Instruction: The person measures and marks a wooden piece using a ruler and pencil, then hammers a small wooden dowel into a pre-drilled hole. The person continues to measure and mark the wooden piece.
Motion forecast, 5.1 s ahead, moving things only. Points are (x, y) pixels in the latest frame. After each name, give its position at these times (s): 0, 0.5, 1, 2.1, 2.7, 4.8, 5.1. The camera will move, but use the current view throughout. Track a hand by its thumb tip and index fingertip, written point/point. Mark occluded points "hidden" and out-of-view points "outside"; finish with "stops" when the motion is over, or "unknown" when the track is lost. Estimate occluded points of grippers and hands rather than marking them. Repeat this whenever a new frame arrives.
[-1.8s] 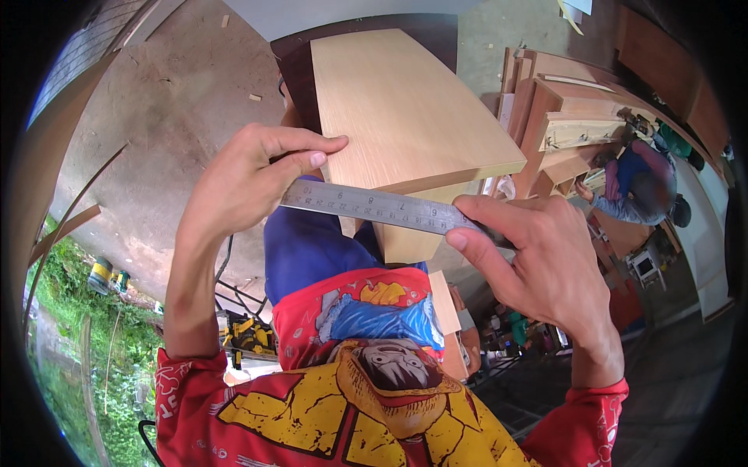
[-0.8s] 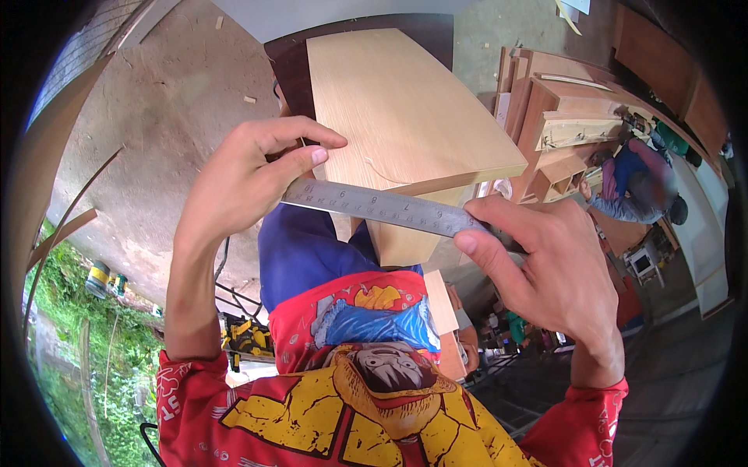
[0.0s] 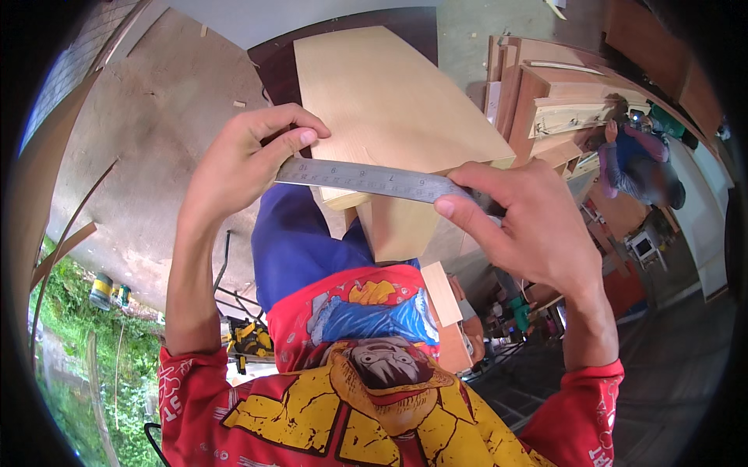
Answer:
steel ruler: (386, 181) (421, 187) (430, 186) (465, 168) (460, 157) (503, 153) (521, 178)
left hand: (310, 134)/(313, 133) (363, 195)/(373, 168) (363, 184)/(382, 158) (384, 175)/(410, 144) (377, 176)/(403, 143) (428, 152)/(455, 123) (463, 182)/(498, 114)
right hand: (442, 201)/(457, 192) (476, 215)/(486, 196) (488, 213)/(504, 200) (517, 193)/(544, 199) (505, 170)/(541, 178) (541, 179)/(568, 204) (551, 217)/(574, 236)

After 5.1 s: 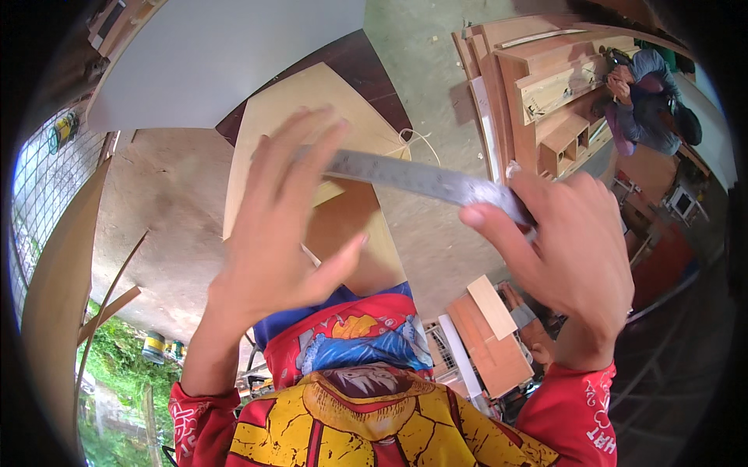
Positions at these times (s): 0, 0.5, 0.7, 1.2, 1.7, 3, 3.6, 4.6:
steel ruler: (421, 180) (423, 278) (421, 271) (468, 229) (455, 221) (244, 262) (255, 246) (263, 236)
thin curled wood shaving: (418, 141) (422, 146) (369, 128) (160, 225) (167, 188) hidden hidden hidden
left hand: (341, 209)/(339, 129) (389, 154)/(414, 123) (351, 131)/(357, 107) (147, 224)/(143, 213) (158, 198)/(145, 188) (230, 319)/(228, 255) (233, 315)/(234, 253) (232, 307)/(235, 250)
right hand: (466, 213)/(530, 225) (488, 306)/(505, 309) (480, 306)/(492, 312) (491, 288)/(482, 309) (469, 300)/(459, 313) (285, 215)/(252, 208) (300, 201)/(278, 190) (320, 200)/(287, 191)

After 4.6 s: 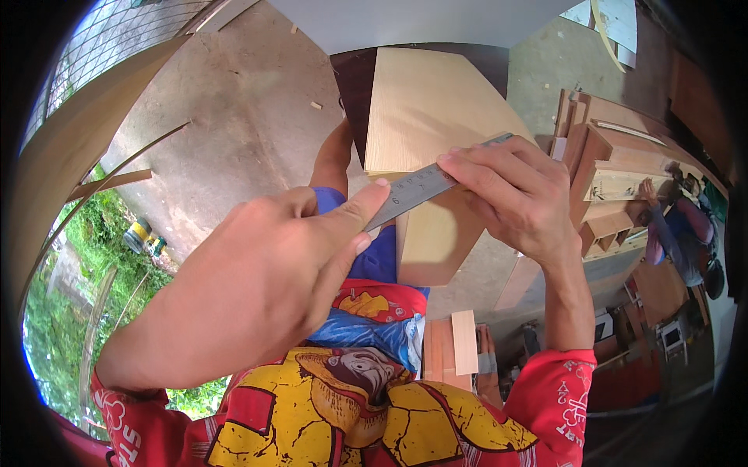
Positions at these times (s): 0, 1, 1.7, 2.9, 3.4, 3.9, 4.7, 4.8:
steel ruler: (409, 193) (398, 157) (414, 191) (409, 188) (405, 166) (293, 90) (305, 115) (314, 114)
left hand: (350, 251)/(381, 191) (321, 190)/(362, 146) (356, 251)/(383, 190) (348, 241)/(385, 185) (344, 203)/(377, 160) (212, 195)/(233, 138) (253, 208)/(246, 167) (258, 210)/(252, 170)
right hand: (462, 188)/(447, 163) (471, 180)/(442, 139) (460, 182)/(443, 162) (462, 185)/(441, 160) (464, 191)/(439, 152) (419, 197)/(421, 155) (389, 165)/(402, 159) (392, 164)/(402, 158)

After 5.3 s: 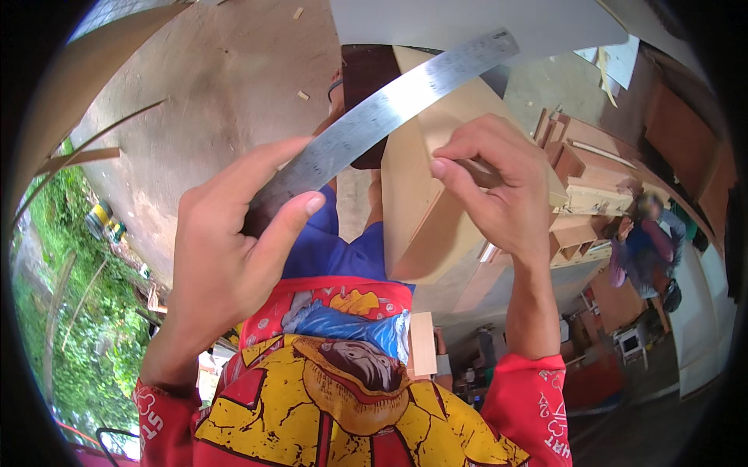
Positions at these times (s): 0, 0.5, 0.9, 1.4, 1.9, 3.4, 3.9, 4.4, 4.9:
steel ruler: (365, 123) (337, 135) (341, 142) (363, 142) (379, 148) (430, 179) (435, 176) (415, 92) (404, 195)
left hand: (307, 199)/(304, 148) (296, 198)/(291, 148) (297, 201)/(295, 153) (310, 206)/(310, 155) (316, 213)/(318, 162) (357, 236)/(397, 177) (356, 217)/(402, 167) (303, 154)/(341, 99) (297, 267)/(340, 197)
right hand: (438, 164)/(449, 158) (456, 172)/(456, 159) (461, 173)/(461, 161) (451, 174)/(461, 162) (445, 172)/(455, 163) (467, 186)/(464, 157) (471, 179)/(469, 155) (515, 152)/(539, 142) (459, 176)/(462, 135)

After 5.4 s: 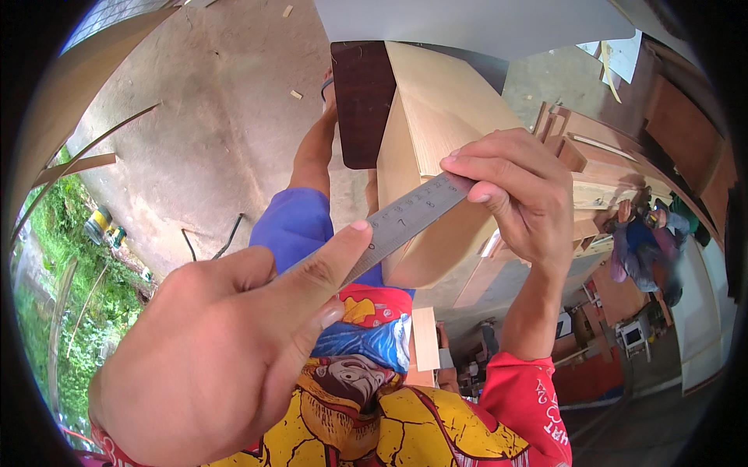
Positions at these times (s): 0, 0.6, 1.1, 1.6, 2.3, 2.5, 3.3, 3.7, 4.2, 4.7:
steel ruler: (401, 222) (405, 214) (408, 214) (417, 149) (594, 180) (568, 193) (591, 108) (503, 34) (445, 21) (451, 21)
left hand: (304, 313)/(357, 225) (306, 305)/(353, 218) (313, 300)/(355, 220) (311, 206)/(373, 139) (354, 145)/(373, 133) (354, 138)/(368, 131) (383, 156)/(390, 142) (404, 176)/(408, 146) (394, 180)/(392, 146) (387, 180)/(388, 156)
right hand: (453, 193)/(449, 160) (455, 197)/(452, 159) (458, 193)/(457, 160) (463, 160)/(463, 120) (559, 255)/(542, 250) (532, 266)/(510, 260) (453, 244)/(480, 230) (414, 172)/(446, 140) (415, 189)/(436, 148) (412, 184)/(426, 155)

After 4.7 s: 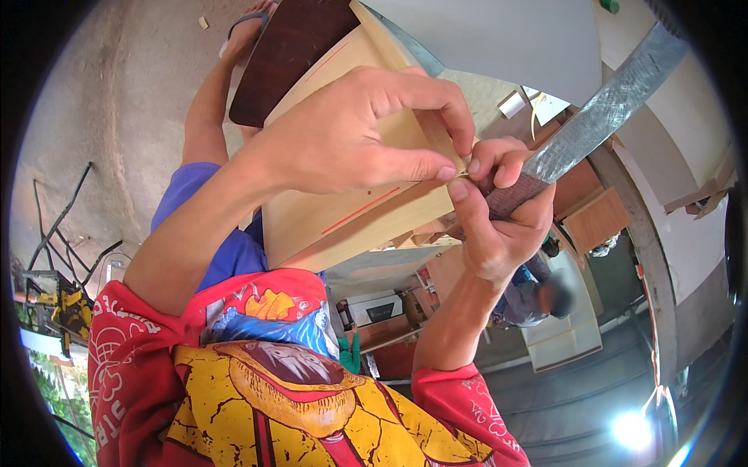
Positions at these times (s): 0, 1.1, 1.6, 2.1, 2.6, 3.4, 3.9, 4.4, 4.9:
steel ruler: (594, 120) (596, 147) (592, 140) (584, 135) (598, 161) (598, 175) (577, 140) (579, 181) (548, 174)
left hand: (447, 174)/(455, 151) (424, 169)/(438, 165) (420, 166)/(440, 150) (430, 169)/(447, 142) (436, 159)/(444, 134) (436, 164)/(453, 152) (437, 161)/(456, 140) (452, 149)/(456, 132) (460, 130)/(438, 114)
right hand: (447, 181)/(497, 169) (436, 193)/(480, 198) (435, 176)/(477, 187) (432, 180)/(481, 184) (436, 177)/(491, 192) (449, 175)/(502, 194) (445, 169)/(488, 174) (504, 203)/(523, 201) (483, 187)/(513, 186)

